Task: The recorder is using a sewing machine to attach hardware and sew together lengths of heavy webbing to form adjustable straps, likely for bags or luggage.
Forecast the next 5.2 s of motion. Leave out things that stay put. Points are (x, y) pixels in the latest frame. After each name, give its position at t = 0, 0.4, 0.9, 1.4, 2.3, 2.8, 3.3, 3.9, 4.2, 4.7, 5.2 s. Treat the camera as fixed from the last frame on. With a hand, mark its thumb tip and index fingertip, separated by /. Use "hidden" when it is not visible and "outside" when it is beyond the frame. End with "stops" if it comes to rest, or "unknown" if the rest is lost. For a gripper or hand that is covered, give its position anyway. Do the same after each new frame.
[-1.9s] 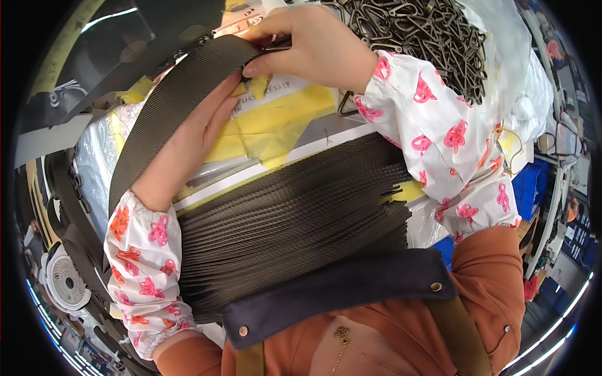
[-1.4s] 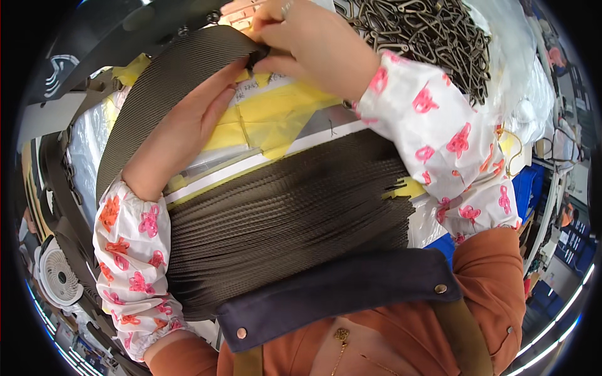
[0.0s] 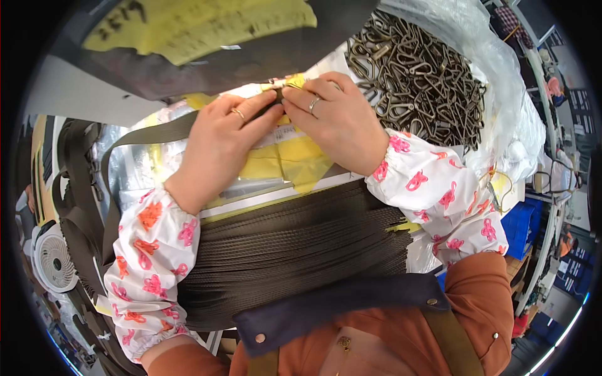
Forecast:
olive webbing strap: (146, 135) (127, 138) (137, 130) (121, 137) (102, 145) (114, 135) (107, 143) (99, 157) (146, 136) (109, 122) (77, 127)
bronze metal snap hook: (290, 86) hidden hidden hidden hidden hidden hidden hidden hidden (163, 99) hidden
left hand: (258, 129)/(280, 108) (259, 133)/(274, 117) (254, 125)/(261, 111) (248, 109)/(259, 99) (247, 118)/(259, 105) (253, 132)/(254, 126) (241, 114)/(255, 102) (161, 109)/(165, 102) (122, 143)/(126, 160) (80, 130)/(77, 134) (205, 229)/(201, 230)
right hand: (309, 124)/(293, 107) (311, 130)/(298, 115) (310, 123)/(296, 107) (310, 105)/(298, 98) (306, 112)/(290, 98) (305, 123)/(294, 112) (304, 107)/(290, 94) (305, 98)/(299, 94) (310, 108)/(307, 101) (184, 143)/(175, 134) (313, 213)/(320, 196)

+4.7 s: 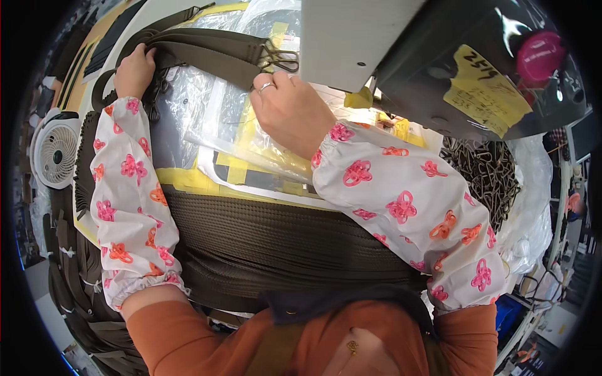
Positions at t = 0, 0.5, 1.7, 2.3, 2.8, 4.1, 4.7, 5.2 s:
olive webbing strap: (202, 58) (207, 35) stops
olive webbing strap: hidden (294, 219) (245, 123) (240, 121) (231, 114) (238, 139) stops
bronze metal snap hook: hidden hidden hidden (493, 161) (376, 180) (383, 200) (368, 178) (378, 198)
left hand: (152, 50)/(146, 51) (263, 210)/(258, 209) (356, 192)/(338, 187) (360, 189)/(341, 186) (353, 164)/(346, 162) (361, 167)/(371, 149) (370, 165)/(356, 166) (371, 153)/(358, 154)
right hand: (270, 121)/(267, 108) (363, 235)/(373, 222) (487, 172)/(487, 166) (494, 166)/(497, 162) (385, 173)/(387, 158) (382, 157)/(365, 170) (381, 160)/(381, 167) (380, 156)/(381, 163)

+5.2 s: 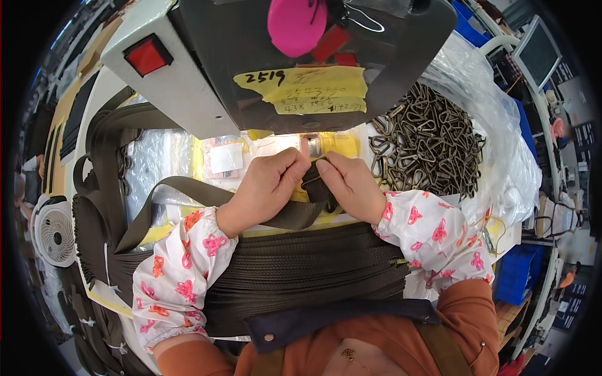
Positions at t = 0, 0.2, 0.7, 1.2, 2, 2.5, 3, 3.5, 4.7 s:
olive webbing strap: (193, 188) (202, 189) (220, 194) (243, 157) (255, 151) (226, 147) (198, 142) (201, 146) (195, 144)
bronze metal snap hook: (329, 203) (342, 191) (345, 199) (341, 143) (342, 140) (322, 133) hidden hidden hidden
left hand: (307, 165)/(298, 169) (330, 208)/(334, 198) (302, 177)/(309, 157) (296, 163)/(310, 146) (291, 160)/(302, 141) (297, 170)/(301, 159) (290, 172)/(304, 152) (292, 158)/(306, 147) (288, 163)/(306, 148)
right hand: (318, 164)/(324, 169) (326, 143)/(317, 158) (327, 147)/(311, 163) (320, 154)/(322, 124) (328, 150)/(325, 133) (326, 164)/(316, 146) (328, 170)/(317, 149) (327, 164)/(317, 153) (334, 162)/(323, 145)

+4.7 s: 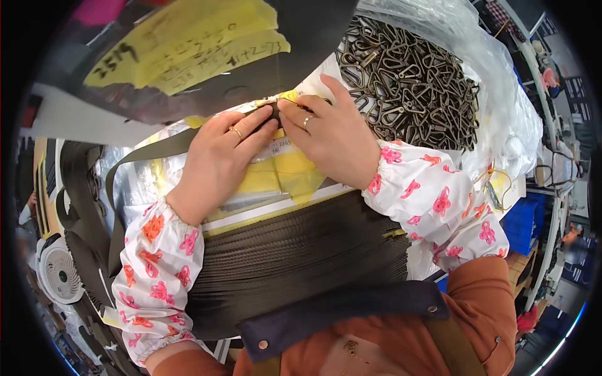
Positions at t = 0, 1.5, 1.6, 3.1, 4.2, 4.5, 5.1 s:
olive webbing strap: (150, 150) (143, 150) (144, 150) (136, 151) (121, 164) (156, 147) (137, 155)
left hand: (254, 145)/(271, 124) (238, 135)/(253, 115) (238, 134)/(253, 115) (247, 147)/(256, 137) (233, 128)/(228, 122) (126, 144)/(132, 147) (113, 151)/(112, 152)
right hand: (307, 133)/(291, 116) (306, 130)/(289, 115) (306, 128)/(288, 113) (306, 139)/(288, 126) (315, 110)/(294, 99) (312, 118)/(302, 103) (247, 164)/(242, 156)

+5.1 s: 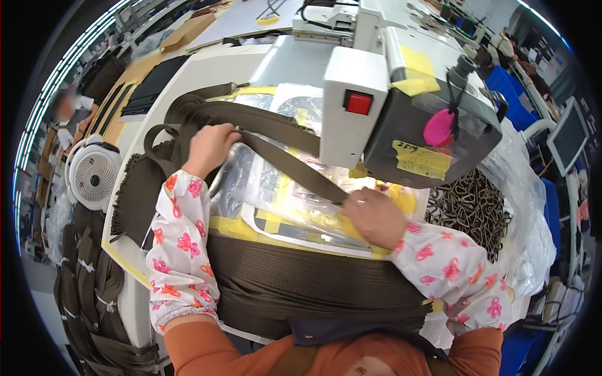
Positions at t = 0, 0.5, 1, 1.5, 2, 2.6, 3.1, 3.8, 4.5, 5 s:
olive webbing strap: (277, 158) (225, 130) (234, 130) stops
olive webbing strap: hidden hidden (326, 260) (297, 185) (271, 169) (264, 168) (269, 177) (291, 198) (290, 206) (287, 205)
bronze metal snap hook: hidden hidden hidden hidden hidden (399, 230) (398, 217) (384, 229) (383, 230) (392, 246)
left hand: (234, 136)/(230, 136) (190, 122)/(191, 107) (301, 255)/(296, 253) (367, 249)/(361, 238) (390, 241)/(373, 236) (390, 226)/(378, 222) (389, 227)/(383, 214) (377, 214)/(379, 207) (381, 219)/(375, 217) (380, 217)/(376, 218)
right hand: (347, 213)/(346, 206) (345, 255)/(346, 239) (367, 279)/(371, 262) (390, 239)/(391, 236) (443, 188)/(443, 182) (401, 229)/(394, 207) (396, 223)/(399, 215) (388, 216)/(377, 225) (392, 213)/(391, 223) (391, 212)/(391, 220)

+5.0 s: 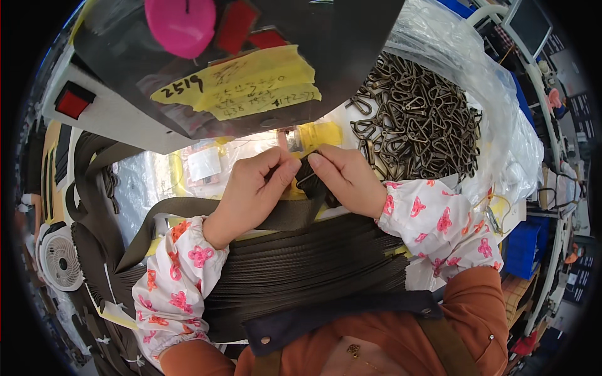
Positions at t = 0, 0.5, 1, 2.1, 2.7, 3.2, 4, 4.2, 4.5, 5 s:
olive webbing strap: (183, 207) (209, 189) (198, 182) (200, 163) (183, 146) (177, 148) (150, 163) (152, 161) (142, 168) (159, 158)
bronze metal snap hook: (329, 198) (348, 184) (323, 141) (303, 124) (303, 124) (303, 124) hidden hidden hidden hidden
left hand: (299, 170)/(296, 171) (290, 163)/(298, 139) (284, 166)/(294, 148) (283, 177)/(288, 160) (271, 159)/(287, 145) (269, 158)/(289, 145) (266, 155)/(277, 144) (266, 153)/(276, 142) (259, 155)/(277, 140) (274, 156)/(284, 147)
right hand: (311, 159)/(317, 166) (317, 133)/(306, 157) (303, 156)/(308, 124) (315, 155)/(301, 139) (315, 156)/(301, 140) (318, 156)/(304, 142) (317, 156)/(306, 143) (320, 154)/(307, 141) (317, 153)/(304, 139) (333, 151)/(313, 138)

